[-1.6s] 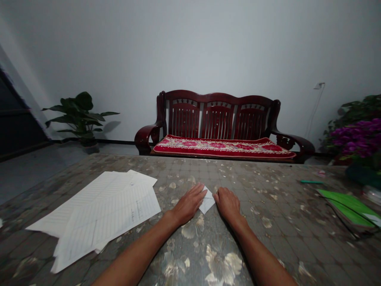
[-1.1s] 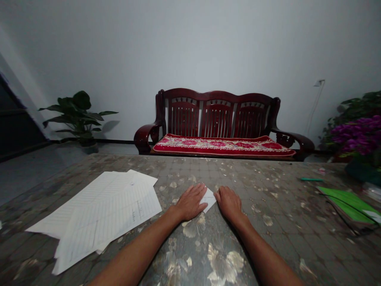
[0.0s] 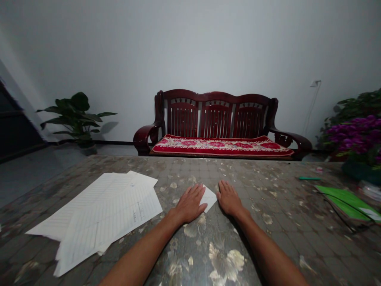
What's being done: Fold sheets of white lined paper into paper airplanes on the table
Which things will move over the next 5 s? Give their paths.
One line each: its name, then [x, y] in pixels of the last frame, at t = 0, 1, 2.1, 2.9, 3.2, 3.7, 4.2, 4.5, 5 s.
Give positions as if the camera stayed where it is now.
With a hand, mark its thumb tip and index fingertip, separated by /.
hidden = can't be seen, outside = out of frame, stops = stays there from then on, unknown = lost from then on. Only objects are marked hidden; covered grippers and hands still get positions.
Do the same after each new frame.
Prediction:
small folded white paper: [208, 199] [206, 199] [207, 199] [205, 201] [204, 201] [205, 201] [201, 202] [199, 188] [200, 199]
left hand: [206, 205]/[205, 189] [205, 205]/[204, 190] [204, 205]/[204, 190] [205, 205]/[204, 191] [205, 205]/[203, 190] [204, 205]/[203, 191] [198, 194]/[202, 180] [192, 187]/[194, 188] [192, 199]/[198, 195]
right hand: [217, 193]/[218, 183] [228, 196]/[225, 175] [225, 194]/[218, 187] [213, 198]/[215, 199] [212, 198]/[215, 198] [212, 199]/[213, 196] [208, 196]/[207, 198] [207, 197]/[206, 184] [209, 198]/[206, 197]

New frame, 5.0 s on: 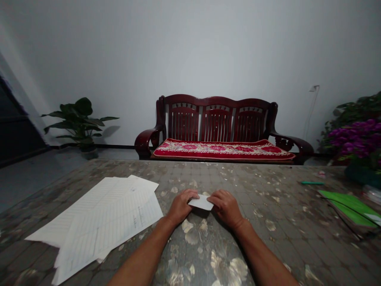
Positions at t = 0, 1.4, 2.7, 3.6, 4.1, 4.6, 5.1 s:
left hand: [193, 203]/[199, 200] [190, 206]/[188, 207] [190, 203]/[187, 206] [189, 203]/[187, 206] [190, 202]/[186, 206] [190, 202]/[193, 199] [187, 204]/[198, 194]

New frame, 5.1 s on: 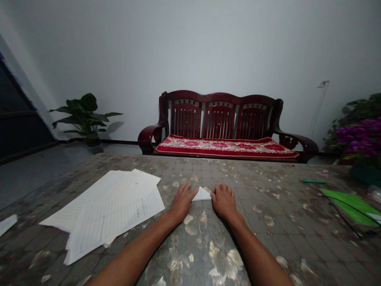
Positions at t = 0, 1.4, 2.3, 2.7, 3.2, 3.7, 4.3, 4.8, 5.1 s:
left hand: [188, 197]/[198, 189] [197, 213]/[201, 198] [199, 200]/[200, 189] [211, 198]/[208, 187] [205, 198]/[202, 185] [199, 191]/[197, 175] [200, 191]/[199, 190] [203, 187]/[202, 184] [204, 190]/[199, 179]
right hand: [213, 193]/[214, 193] [206, 202]/[210, 190] [206, 204]/[208, 190] [207, 202]/[208, 189] [207, 204]/[207, 190] [217, 201]/[214, 185] [214, 202]/[210, 193] [208, 193]/[207, 182] [209, 191]/[207, 182]

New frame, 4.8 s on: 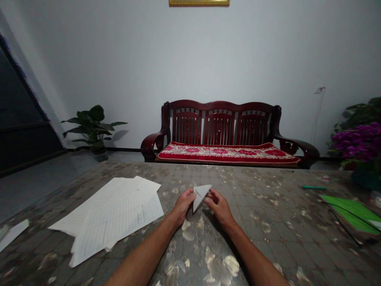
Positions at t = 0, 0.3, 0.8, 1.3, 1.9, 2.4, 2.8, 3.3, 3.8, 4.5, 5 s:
small folded white paper: [201, 195] [203, 196] [203, 198] [202, 196] [201, 202] [199, 207] stops
left hand: [200, 194]/[200, 190] [201, 196]/[198, 186] [202, 199]/[203, 191] [203, 205]/[199, 186] [194, 204]/[198, 196] [190, 207]/[197, 203] [193, 208]/[196, 208] [192, 208]/[197, 207] [190, 210]/[197, 208] [197, 212]/[199, 206] [199, 222]/[199, 203]
right hand: [205, 199]/[204, 189] [206, 198]/[205, 189] [205, 200]/[202, 194] [209, 202]/[202, 193] [211, 205]/[207, 199] [210, 207]/[204, 205] [206, 207]/[202, 207] [206, 208]/[200, 207] [204, 210]/[198, 208] [199, 212]/[200, 211] [200, 211]/[196, 200]

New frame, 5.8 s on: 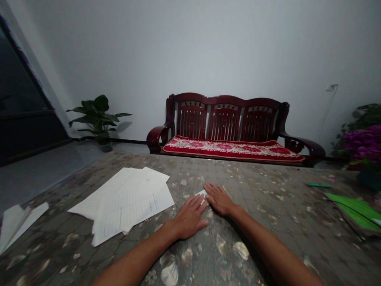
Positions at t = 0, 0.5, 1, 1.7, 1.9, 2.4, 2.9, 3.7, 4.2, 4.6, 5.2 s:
small folded white paper: [202, 195] [204, 199] [204, 199] [206, 198] stops
left hand: [208, 225]/[208, 203] [199, 202]/[205, 199] [200, 202]/[203, 199] [200, 197]/[200, 199] [200, 195]/[199, 199] [199, 195]/[197, 197] [199, 194]/[197, 197] [199, 195]/[197, 197] [198, 195]/[198, 198] [196, 196]/[200, 193] [202, 203]/[210, 193]
right hand: [206, 196]/[204, 187] [210, 204]/[206, 200] [212, 200]/[208, 199] [215, 198]/[213, 200] [215, 197]/[214, 200] [215, 195]/[215, 200] [214, 194]/[215, 198] [214, 195]/[216, 198] [214, 194]/[215, 196] stops

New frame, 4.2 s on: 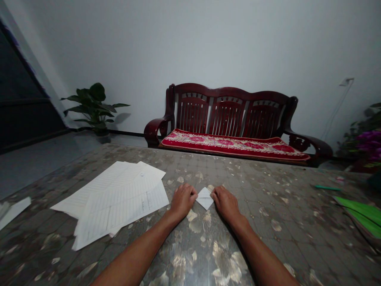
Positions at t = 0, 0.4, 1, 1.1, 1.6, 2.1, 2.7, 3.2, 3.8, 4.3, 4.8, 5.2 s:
small folded white paper: [205, 198] [205, 198] [206, 200] [207, 200] [205, 199] [204, 198] [201, 199] [201, 199] [200, 199] [197, 199] [196, 198] [199, 201]
left hand: [195, 195]/[195, 197] [193, 195]/[197, 192] [199, 203]/[209, 193] [203, 207]/[208, 193] [197, 209]/[201, 193] [194, 199]/[198, 193] [196, 195]/[196, 199] [193, 195]/[193, 197] [190, 195]/[193, 193] [188, 194]/[194, 194] [179, 195]/[187, 191] [200, 210]/[203, 195]
right hand: [213, 194]/[213, 196] [213, 194]/[212, 194] [212, 194]/[211, 196] [212, 194]/[211, 196] [213, 194]/[215, 196] [213, 194]/[213, 195] [209, 197]/[209, 200] [209, 196]/[209, 197] [208, 196]/[207, 198] [205, 201]/[201, 200] stops

